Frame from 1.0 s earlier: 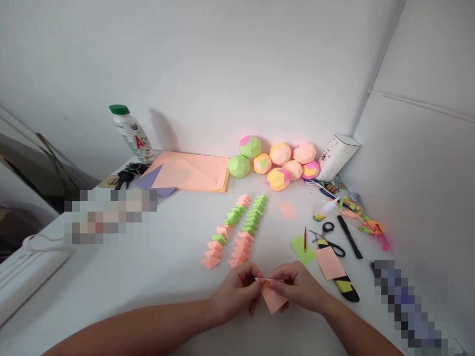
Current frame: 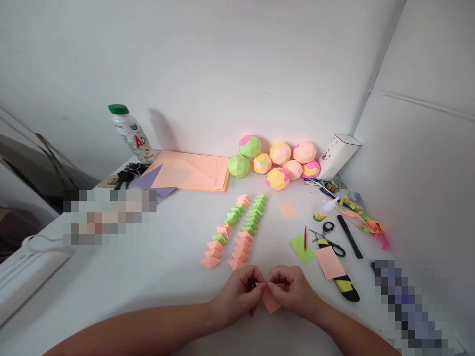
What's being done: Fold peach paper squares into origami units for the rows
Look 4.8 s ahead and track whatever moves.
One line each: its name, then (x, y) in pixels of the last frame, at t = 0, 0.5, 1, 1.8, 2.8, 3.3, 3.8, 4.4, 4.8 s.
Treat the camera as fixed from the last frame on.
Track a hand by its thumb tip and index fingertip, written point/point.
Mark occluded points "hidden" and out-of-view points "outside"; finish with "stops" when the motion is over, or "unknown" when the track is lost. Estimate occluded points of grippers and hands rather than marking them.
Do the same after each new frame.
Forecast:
peach paper square: (271, 298) (274, 287) (275, 285) (269, 287) (266, 284) (266, 285) (267, 287) stops
left hand: (270, 284)/(260, 288) (264, 270)/(256, 279) (260, 263)/(253, 274) (264, 277)/(261, 272) (264, 280)/(270, 268) (262, 280)/(271, 264) (267, 280)/(277, 279) (269, 283)/(271, 298) (269, 284)/(269, 297)
right hand: (271, 286)/(271, 291) (280, 269)/(283, 272) (277, 271)/(284, 279) (274, 281)/(270, 267) (270, 279)/(278, 284) (270, 280)/(274, 291) (271, 277)/(277, 281) stops

